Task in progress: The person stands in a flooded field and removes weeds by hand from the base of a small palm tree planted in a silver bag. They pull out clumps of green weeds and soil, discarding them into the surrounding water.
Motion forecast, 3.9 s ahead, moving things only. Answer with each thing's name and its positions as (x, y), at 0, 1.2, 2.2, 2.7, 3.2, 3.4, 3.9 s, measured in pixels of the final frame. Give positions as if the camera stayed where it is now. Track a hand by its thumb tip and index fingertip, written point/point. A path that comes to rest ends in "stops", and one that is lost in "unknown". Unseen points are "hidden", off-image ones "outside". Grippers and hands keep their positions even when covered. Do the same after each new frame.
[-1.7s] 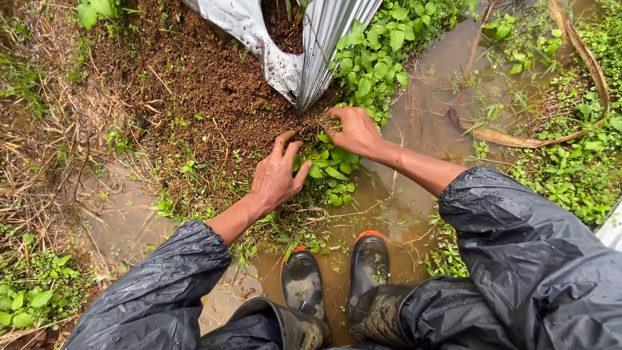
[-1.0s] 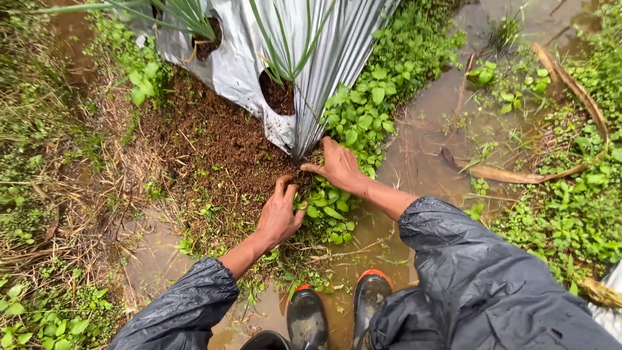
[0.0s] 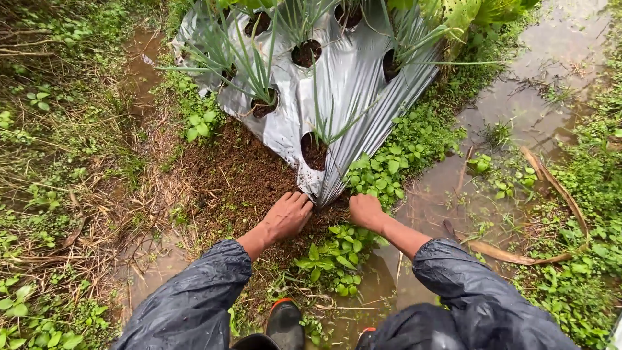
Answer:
bunch of small muddy weeds: (348, 204) (347, 210) (348, 211) (366, 189) (341, 207) (354, 198) (339, 204)
left hand: (308, 216)/(305, 210) (316, 217)/(323, 202) stops
right hand: (355, 210)/(357, 212) (361, 215)/(355, 215) (360, 221)/(354, 212) (357, 190)/(358, 194) (347, 215)/(343, 202) (353, 206)/(351, 194) (336, 209)/(339, 200)

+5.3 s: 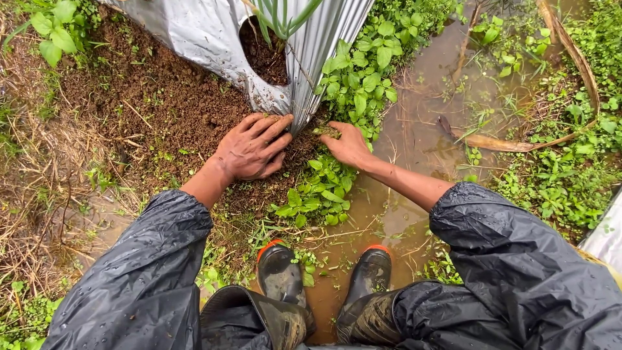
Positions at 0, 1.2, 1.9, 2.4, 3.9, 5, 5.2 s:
bunch of small muddy weeds: (326, 131) (323, 145) (349, 133) (329, 144) (313, 144) (334, 118) (337, 110)
left hand: (284, 154)/(296, 134) (281, 152)/(295, 135) (283, 150)/(295, 134) (307, 148)/(298, 151) (291, 159)/(289, 155) (284, 131)/(287, 128) (283, 136)/(286, 131)
right hand: (326, 144)/(328, 128) (312, 156)/(323, 139) (339, 134)/(350, 124) (320, 156)/(329, 142) (315, 157)/(315, 133) (352, 125)/(336, 109) (354, 108)/(344, 101)

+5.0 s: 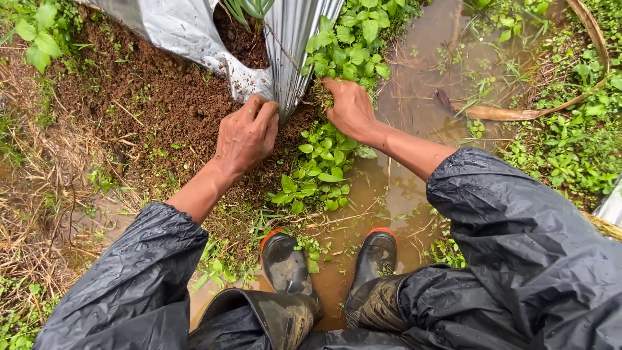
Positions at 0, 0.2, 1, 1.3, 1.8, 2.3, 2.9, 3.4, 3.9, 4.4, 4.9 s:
bunch of small muddy weeds: (324, 99) (327, 91) (325, 102) (324, 102) (330, 101) (326, 98) (320, 92) (320, 108) (322, 91) (323, 100) (323, 118)
left hand: (272, 116)/(275, 112) (272, 122)/(275, 116) (282, 126)/(290, 106) (282, 127)/(290, 105) (279, 127)/(291, 103) stops
right hand: (342, 104)/(325, 90) (344, 87)/(334, 81) (346, 103)/(333, 94) (345, 104)/(331, 95) (329, 108)/(334, 95) (337, 106)/(326, 92) (333, 84)/(320, 76) (339, 107)/(325, 98) (339, 89)/(332, 77) (345, 113)/(331, 92) (338, 122)/(329, 102)

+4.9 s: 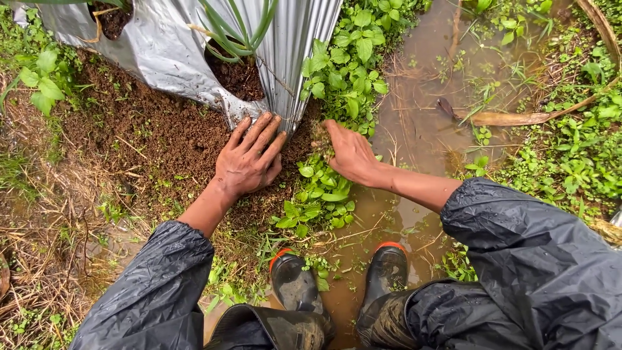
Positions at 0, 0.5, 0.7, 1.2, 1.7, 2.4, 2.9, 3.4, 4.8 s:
bunch of small muddy weeds: (322, 141) (315, 142) (331, 136) (349, 146) (473, 194) (490, 207) hidden hidden hidden
left hand: (276, 154)/(287, 133) (276, 154)/(287, 133) (280, 154)/(288, 134) (341, 160)/(338, 145) (462, 194)/(456, 187) (472, 201)/(470, 199) (313, 147)/(320, 138) (315, 230)/(322, 214) (244, 171)/(233, 164)
right hand: (337, 145)/(328, 124) (336, 148)/(320, 133) (332, 150)/(336, 134) (347, 170)/(347, 150) (476, 206)/(487, 184) (483, 215)/(491, 201) (332, 170)/(330, 164) (318, 171)/(321, 166) (322, 159)/(325, 161)

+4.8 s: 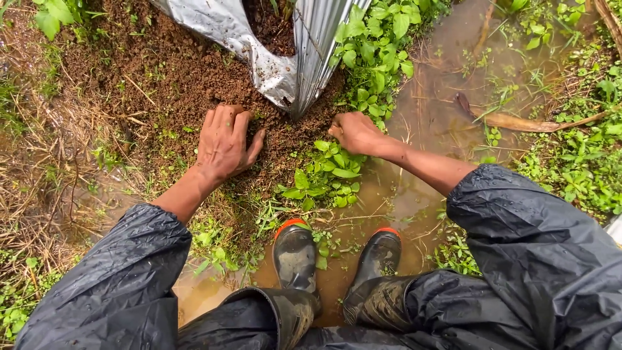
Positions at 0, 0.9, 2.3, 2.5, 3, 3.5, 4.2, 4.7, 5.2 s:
broad-leaved green weed clump: (321, 177) (321, 177) (321, 177) (321, 177) (321, 177) (321, 177) (321, 177) (314, 193) (312, 192)
right hand: (336, 130)/(338, 134) (308, 139)/(323, 139) (330, 155)/(330, 158) (335, 132)/(337, 136) (328, 162)/(332, 170) (335, 142)/(337, 146) (338, 139)/(338, 145) (332, 185)/(337, 188) (320, 215)/(312, 214)

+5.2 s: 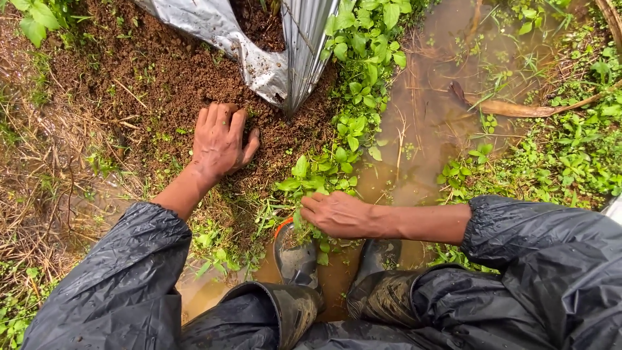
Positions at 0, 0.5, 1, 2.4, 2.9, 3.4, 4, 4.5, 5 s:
tuft of thin green weeds: hidden (332, 186) (332, 186) (332, 186) (332, 186) (332, 186) (321, 211) (318, 209) (321, 241)
right hand: (319, 212)/(311, 211) (322, 155)/(321, 159) (315, 208)/(302, 211) (341, 170)/(347, 168) (331, 158)/(333, 156) (330, 152)/(336, 152) (340, 194)/(340, 197) (305, 182)/(314, 182) (326, 224)/(324, 219)

